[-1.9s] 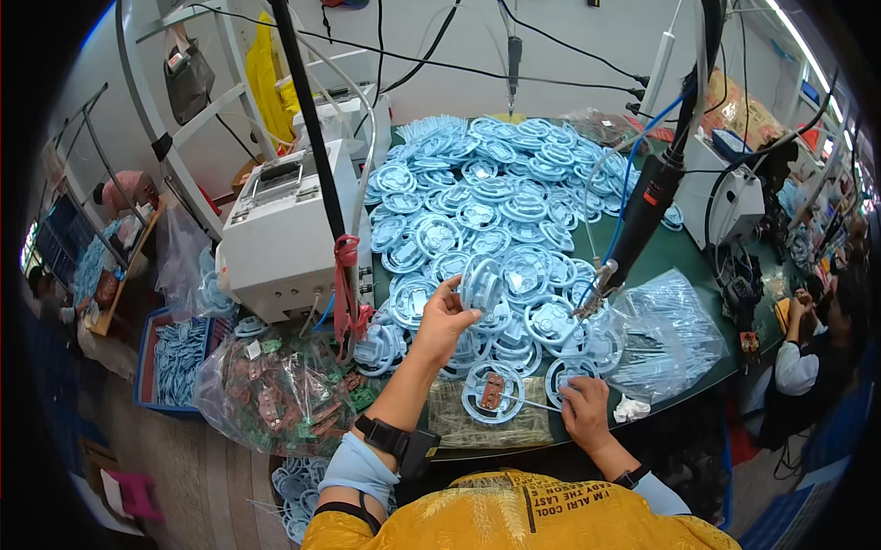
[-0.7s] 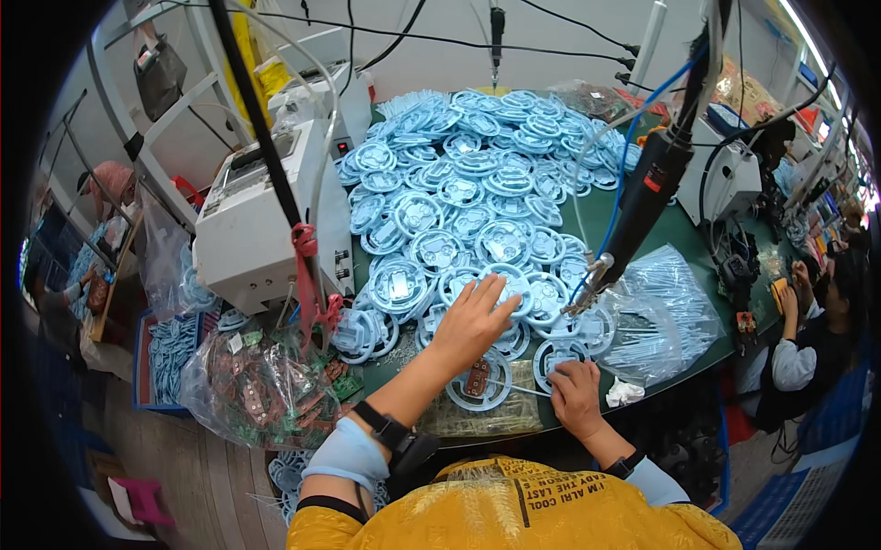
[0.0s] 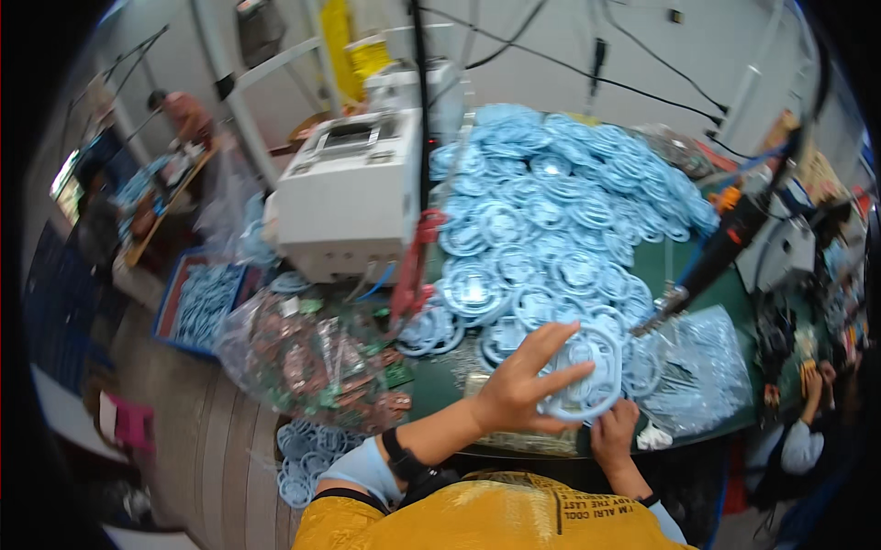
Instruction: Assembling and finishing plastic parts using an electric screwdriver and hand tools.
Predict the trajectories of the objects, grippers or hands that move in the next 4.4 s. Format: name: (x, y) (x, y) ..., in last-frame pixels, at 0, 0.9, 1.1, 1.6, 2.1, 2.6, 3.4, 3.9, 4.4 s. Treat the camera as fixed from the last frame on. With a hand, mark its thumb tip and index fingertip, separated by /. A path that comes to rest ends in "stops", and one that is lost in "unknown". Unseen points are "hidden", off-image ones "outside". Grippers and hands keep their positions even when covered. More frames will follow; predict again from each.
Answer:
light blue plastic wheel shell: (581, 373) (215, 173) (227, 183) (230, 189) (229, 184) hidden hidden hidden hidden
blue wheel base with circuit board and antenna: (530, 395) (530, 395) (530, 395) (530, 395) (530, 395) (530, 395) (531, 393) (520, 411) (524, 414)
left hand: (572, 418)/(590, 365) (212, 176)/(213, 174) (224, 184)/(226, 183) (230, 202)/(229, 203) (216, 189)/(228, 190) (201, 195)/(210, 199) (494, 431)/(509, 408) (482, 434)/(488, 418) (395, 386)/(394, 363)
right hand: (597, 421)/(597, 408) (611, 421)/(608, 406) (610, 421)/(608, 406) (608, 421)/(607, 406) (610, 423)/(608, 408) (609, 422)/(607, 407) (593, 401)/(597, 384) (547, 433)/(557, 406) (540, 448)/(540, 411)

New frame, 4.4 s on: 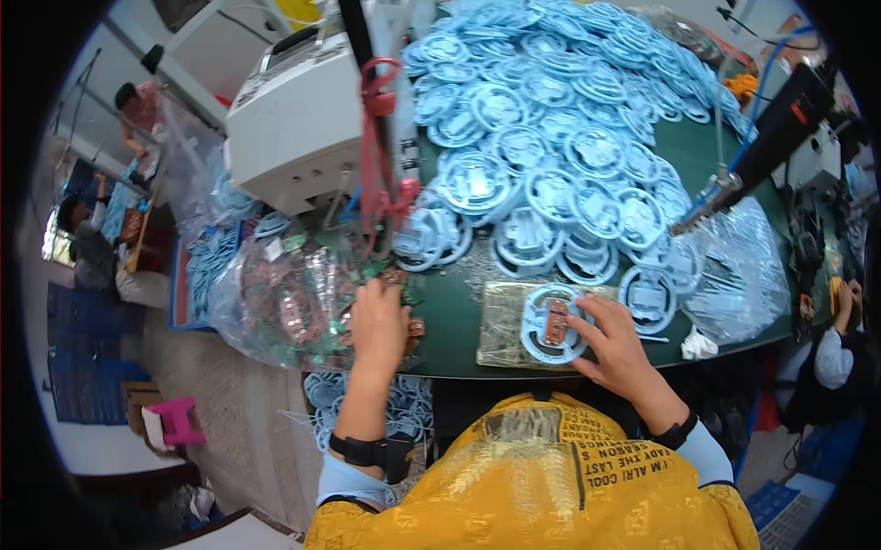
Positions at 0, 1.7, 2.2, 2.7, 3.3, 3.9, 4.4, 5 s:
blue wheel base with circuit board and antenna: (555, 324) (555, 324) (555, 327) (556, 328) (557, 328) (560, 327) (560, 331) (556, 345)
light blue plastic wheel shell: (596, 212) (596, 212) (596, 212) (585, 205) (554, 165) stops
light blue plastic wheel cover: (637, 217) (637, 217) (637, 217) (637, 217) (628, 216) (617, 265) (603, 291) (566, 285)
left hand: (404, 312)/(398, 286) (528, 326)/(525, 287) (533, 337)/(524, 297) (532, 336)/(523, 296) (531, 333)/(527, 302) (535, 332)/(531, 302) (553, 341)/(542, 288) (542, 301)/(546, 281)
right hand: (576, 363)/(572, 320) (662, 318)/(671, 295) (611, 261)/(622, 228) (606, 231)/(608, 210) (611, 240)/(623, 201) (638, 258)/(631, 257) (598, 292)/(611, 268) (560, 335)/(566, 243)

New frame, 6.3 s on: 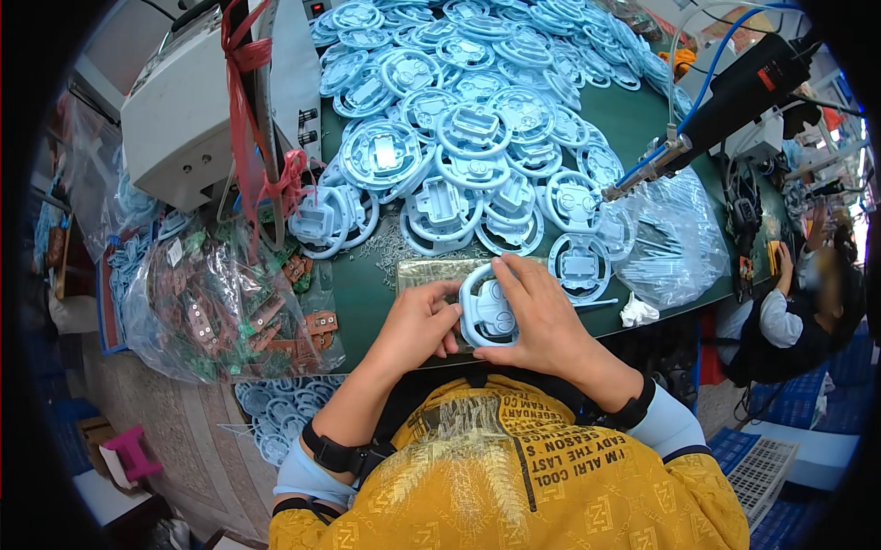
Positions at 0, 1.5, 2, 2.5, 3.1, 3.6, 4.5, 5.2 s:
black electric screwdriver: (736, 99) (736, 99) (736, 99) (736, 99) (737, 90) (791, 134) (576, 70) (613, 97)
left hand: (460, 308)/(463, 291) (469, 303)/(465, 299) (465, 304)/(460, 289) (463, 291)/(460, 287) (446, 332)/(458, 318) (431, 298)/(431, 283) (468, 339)/(455, 279) (470, 338)/(459, 271)
right hand: (486, 349)/(501, 264) (476, 350)/(497, 269) (470, 345)/(491, 265) (467, 345)/(490, 267) (683, 104)/(686, 90) (785, 111)/(744, 42) (565, 55)/(572, 24) (615, 37)/outside

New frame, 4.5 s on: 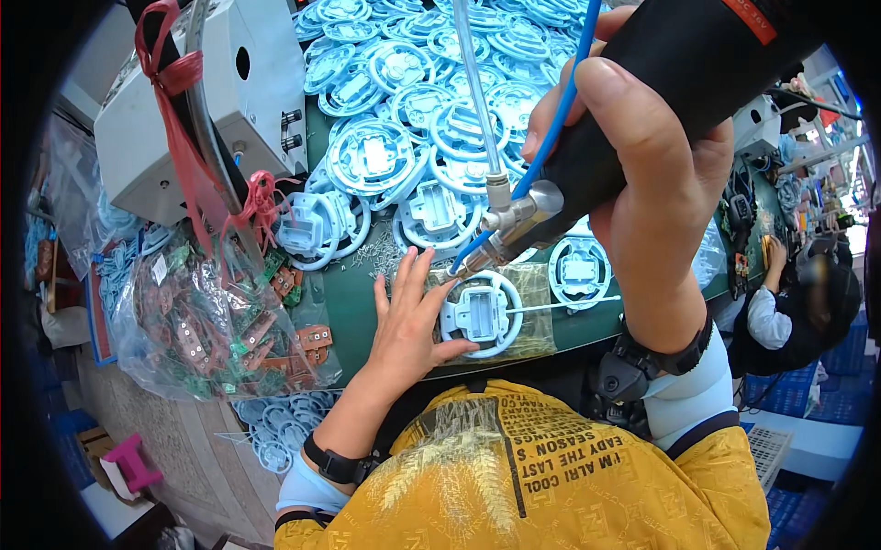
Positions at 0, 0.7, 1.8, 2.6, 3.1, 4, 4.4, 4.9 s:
blue wheel base with circuit board and antenna: (480, 318) (483, 317) (485, 315) (477, 308) (473, 308) (475, 309) (476, 310) (474, 297)
light blue plastic wheel cover: (480, 312) (483, 311) (486, 310) (478, 301) (474, 301) (476, 302) (477, 303) (475, 290)
black electric screwdriver: (647, 103) (765, 243) (839, 265) (851, 371) (832, 447) (818, 387) (799, 335) (812, 355)
left hand: (467, 348)/(453, 286) (469, 346)/(457, 278) (492, 352)/(496, 276) (479, 345)/(473, 271) (475, 344)/(468, 276) unknown
right hand: (606, 66)/(608, 27) (732, 93)/outside (712, 145)/(731, 88) (806, 230)/(785, 164) (702, 231)/(709, 148) (760, 227)/(708, 164) (800, 220)/(746, 156) (777, 222)/(746, 144)

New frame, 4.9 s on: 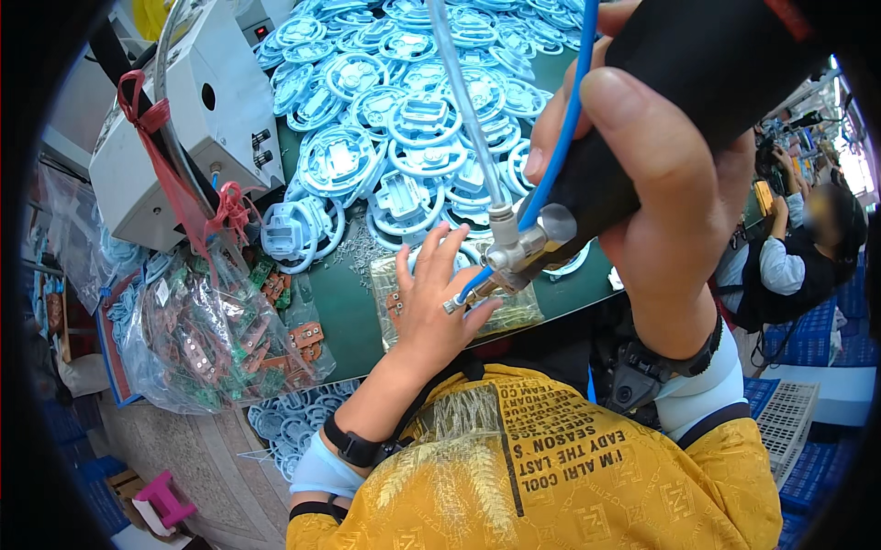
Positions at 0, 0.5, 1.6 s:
black electric screwdriver: (654, 117) (643, 121) (583, 136)
left hand: (488, 308)/(478, 273) (465, 325)/(439, 256) (464, 329)/(440, 259)
right hand: (646, 71)/(600, 22) (539, 150)/(552, 81) (442, 213)/(465, 119)

